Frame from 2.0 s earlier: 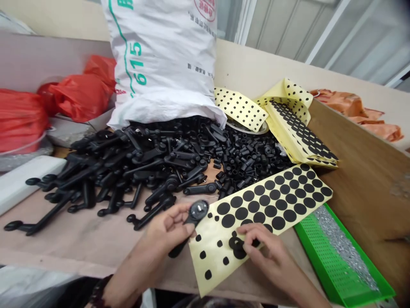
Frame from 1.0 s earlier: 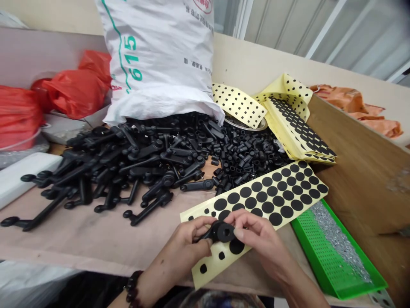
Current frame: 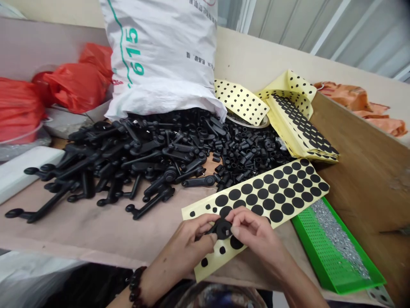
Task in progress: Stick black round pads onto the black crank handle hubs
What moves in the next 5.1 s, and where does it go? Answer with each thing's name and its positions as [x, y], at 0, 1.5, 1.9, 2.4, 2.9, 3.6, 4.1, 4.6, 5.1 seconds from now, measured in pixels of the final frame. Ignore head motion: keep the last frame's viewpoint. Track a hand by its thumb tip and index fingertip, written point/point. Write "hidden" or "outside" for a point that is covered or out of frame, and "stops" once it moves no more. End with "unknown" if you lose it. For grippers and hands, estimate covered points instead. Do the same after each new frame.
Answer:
yellow sheet of black round pads: [256, 206] [256, 206] [256, 206] [256, 206] [250, 208] [247, 208] [247, 209] [243, 209] [243, 209]
black crank handle: [151, 204] [151, 204] [151, 204] [136, 216] hidden hidden [209, 233] [213, 232] [213, 235]
black round pad: [236, 242] [236, 242] [236, 242] [236, 242] [236, 242] [225, 252] [224, 253] [229, 236] [224, 234]
left hand: [217, 236]/[226, 223] [143, 261]/[150, 242] [172, 204]/[178, 190] [171, 197]/[173, 196] [182, 223]/[193, 211] [218, 267]/[228, 252] [193, 243]/[212, 230] [211, 243]/[224, 228] [213, 247]/[225, 226]
right hand: [232, 230]/[237, 236] [249, 239]/[244, 238] [246, 237]/[242, 240] unknown

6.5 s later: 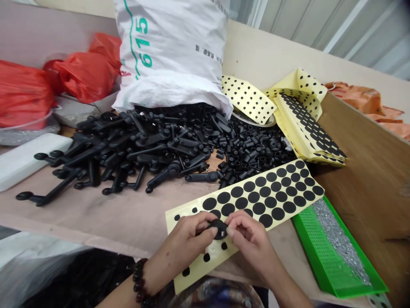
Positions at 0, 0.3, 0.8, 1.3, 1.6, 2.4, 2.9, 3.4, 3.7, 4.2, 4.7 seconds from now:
black crank handle: [210, 228] [207, 227] [189, 246] hidden hidden hidden hidden hidden hidden hidden hidden
black round pad: [220, 229] [218, 229] [197, 244] hidden hidden hidden hidden hidden hidden hidden hidden
left hand: [217, 228]/[220, 225] [214, 225]/[216, 224] [192, 254]/[199, 238] [166, 229]/[177, 223] [193, 188]/[201, 185] [197, 181]/[201, 183] [197, 181]/[200, 183] [196, 182]/[200, 183] [197, 181]/[201, 183] [197, 184]/[202, 184] [199, 228]/[210, 225]
right hand: [229, 229]/[231, 238] [233, 223]/[226, 230] [204, 246]/[190, 236] [222, 213]/[216, 213] [224, 213]/[217, 218] [222, 218]/[216, 225] [221, 220]/[216, 226] [222, 217]/[217, 218] [222, 219]/[212, 227] [222, 230]/[209, 233] [219, 219]/[215, 227]

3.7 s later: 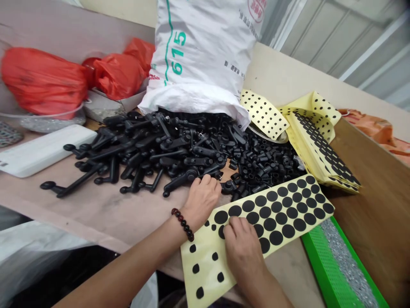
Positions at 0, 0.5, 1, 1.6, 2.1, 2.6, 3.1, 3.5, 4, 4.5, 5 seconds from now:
black crank handle: [225, 187] [225, 187] [225, 187] [225, 187] [225, 187] [225, 187] [233, 184] [226, 185] [222, 221] [224, 226] [222, 225]
black round pad: [223, 232] [222, 238] [221, 234] [225, 233] [223, 235] [223, 242] [238, 229] [243, 228] [237, 225] [231, 226] [230, 226]
left hand: [212, 191]/[215, 193] [212, 193]/[217, 195] [212, 241]/[222, 240] [215, 245]/[225, 236] [213, 247]/[223, 241] [212, 202]/[227, 190] [218, 190]/[228, 190] [214, 193]/[224, 188] [224, 230]/[229, 215] [224, 236]/[236, 218] [226, 232]/[232, 217]
right hand: [235, 235]/[225, 241] [236, 246]/[223, 248] [234, 234]/[230, 243] [244, 238]/[237, 231] [234, 239]/[230, 246] [236, 241]/[234, 248] [250, 231]/[248, 238] [259, 230]/[260, 238] [252, 226]/[254, 233] [245, 225]/[247, 232] [242, 225]/[245, 233]

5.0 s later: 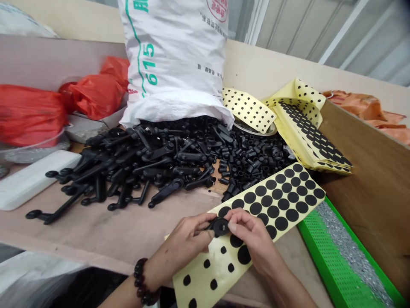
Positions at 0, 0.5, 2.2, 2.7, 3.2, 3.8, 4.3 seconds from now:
yellow sheet of black round pads: [250, 221] [250, 221] [250, 221] [250, 221] [247, 218] [244, 219] [242, 218]
right hand: [229, 224]/[232, 232] [228, 224]/[231, 231] [211, 247]/[204, 249] [223, 222]/[217, 224] [222, 219]/[218, 223] [220, 220]/[217, 226] [216, 226]/[211, 234]

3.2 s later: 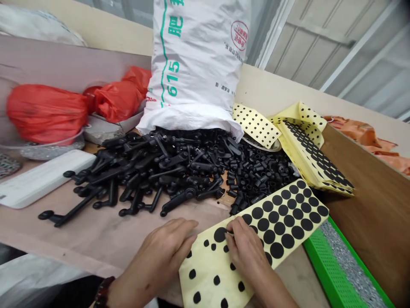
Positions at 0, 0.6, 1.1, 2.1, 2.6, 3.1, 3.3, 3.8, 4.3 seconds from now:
black crank handle: [178, 200] [178, 200] [178, 200] [178, 200] [178, 200] [190, 196] [191, 198] [202, 230] [208, 234]
black round pad: [220, 234] [220, 234] [220, 234] [220, 236] [219, 235] [219, 235] [219, 236] [217, 238] [236, 234]
left hand: [191, 233]/[199, 228] [187, 249]/[204, 243] [190, 246]/[198, 251] [203, 254]/[215, 245] [201, 253]/[216, 243] [174, 204]/[185, 199] [179, 205]/[187, 199] [206, 243]/[208, 229] [219, 244]/[215, 231]
right hand: [232, 233]/[228, 236] [230, 233]/[227, 239] [227, 239]/[223, 248] [225, 240]/[222, 248] [224, 242]/[219, 249] [230, 239]/[230, 246] [232, 237]/[233, 245] [227, 245]/[222, 252] [245, 240]/[249, 244]

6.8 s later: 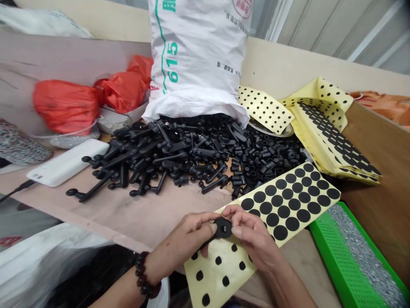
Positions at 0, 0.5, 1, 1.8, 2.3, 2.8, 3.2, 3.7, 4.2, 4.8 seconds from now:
left hand: [220, 226]/[229, 222] [216, 228]/[225, 224] [214, 228]/[222, 222] [213, 222]/[224, 223] [218, 228]/[222, 218] [215, 230]/[221, 232] [214, 229]/[219, 226] [214, 233]/[220, 223] stops
right hand: [234, 231]/[237, 234] [229, 230]/[234, 233] [228, 230]/[234, 234] [227, 233]/[232, 240] [227, 232]/[232, 239] [227, 232]/[233, 237] [229, 235]/[230, 242] [231, 236]/[228, 243] [232, 237]/[228, 247] [230, 234]/[232, 247]

